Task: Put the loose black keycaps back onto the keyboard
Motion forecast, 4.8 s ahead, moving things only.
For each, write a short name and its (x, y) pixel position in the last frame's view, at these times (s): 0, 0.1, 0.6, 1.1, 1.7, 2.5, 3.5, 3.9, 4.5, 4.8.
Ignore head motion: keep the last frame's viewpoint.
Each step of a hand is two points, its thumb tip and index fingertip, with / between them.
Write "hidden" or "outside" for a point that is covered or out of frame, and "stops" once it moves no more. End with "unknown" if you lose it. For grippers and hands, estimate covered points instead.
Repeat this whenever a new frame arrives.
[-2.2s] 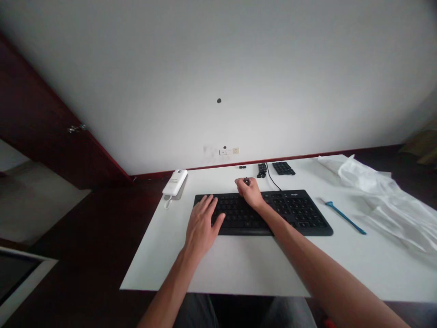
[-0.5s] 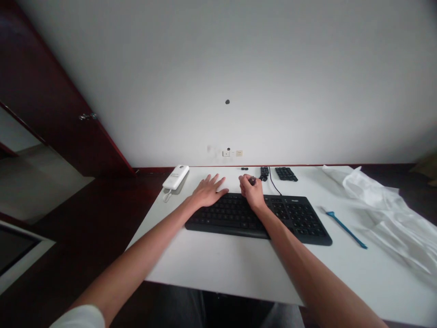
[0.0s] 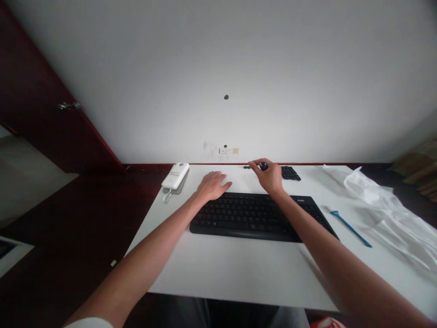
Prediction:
black keycap: (245, 167) (245, 167) (245, 167) (253, 174) (276, 199) (263, 196) (257, 197) stops
small black and metal tool: (263, 166) (261, 159) (252, 161) (261, 168) (284, 192) (276, 189) (267, 192) stops
right hand: (250, 163)/(251, 166) (250, 162)/(251, 159) (250, 170)/(248, 165) (254, 175)/(253, 173) (278, 202)/(272, 198) (267, 194)/(262, 193) (259, 197)/(254, 196) stops

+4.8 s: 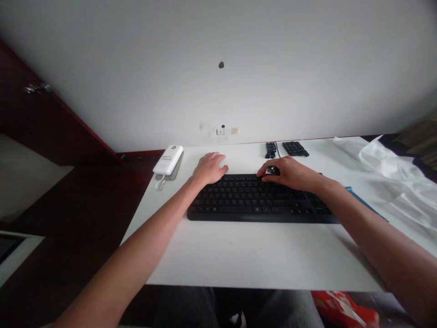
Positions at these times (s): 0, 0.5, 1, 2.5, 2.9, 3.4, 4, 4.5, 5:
black keycap: hidden hidden hidden hidden hidden hidden (290, 184) (276, 174) (276, 173)
small black and metal tool: (272, 170) (276, 166) (290, 139) (271, 157) (267, 158) (263, 163) (301, 170) (290, 161) (291, 160)
right hand: (263, 178)/(258, 177) (263, 176)/(262, 173) (268, 133)/(284, 150) (253, 157)/(267, 166) (249, 159)/(264, 169) (248, 162)/(264, 173) (285, 172)/(290, 174) (277, 173)/(278, 175) (277, 170)/(277, 174)

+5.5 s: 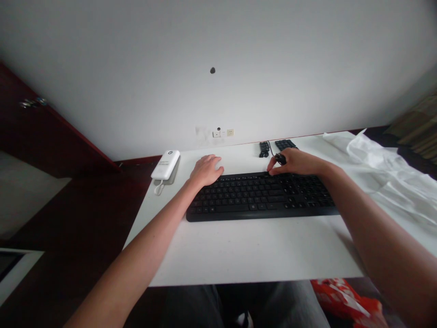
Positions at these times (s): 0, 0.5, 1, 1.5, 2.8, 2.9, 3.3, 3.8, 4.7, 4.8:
black keycap: (268, 173) (265, 173) (254, 168) (253, 166) (259, 175) (260, 175) (259, 176) (259, 175) hidden hidden
small black and metal tool: (280, 159) (279, 161) (272, 158) (259, 161) (270, 164) (269, 164) (266, 167) (268, 165) (269, 152) (269, 153)
right hand: (270, 172)/(270, 172) (267, 173)/(268, 172) (260, 164)/(260, 164) (253, 165)/(252, 165) (261, 174)/(257, 174) (261, 174)/(258, 175) (260, 175)/(256, 176) (259, 174)/(258, 173) (251, 152)/(267, 162) (251, 153)/(266, 163)

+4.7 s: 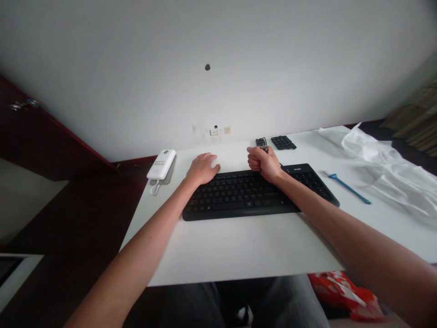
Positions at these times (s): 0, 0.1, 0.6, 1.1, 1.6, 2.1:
small black and metal tool: (264, 149) (264, 149) (259, 153) (270, 146) (270, 139) (270, 138)
left hand: (218, 165)/(217, 157) (218, 165)/(217, 157) (218, 165)/(216, 157) (217, 165)/(216, 158) (215, 164)/(216, 159) (224, 196)/(213, 176)
right hand: (246, 149)/(262, 158) (246, 150)/(262, 159) (243, 155)/(259, 162) (252, 146)/(267, 155) (266, 139)/(279, 150) (264, 140)/(276, 150)

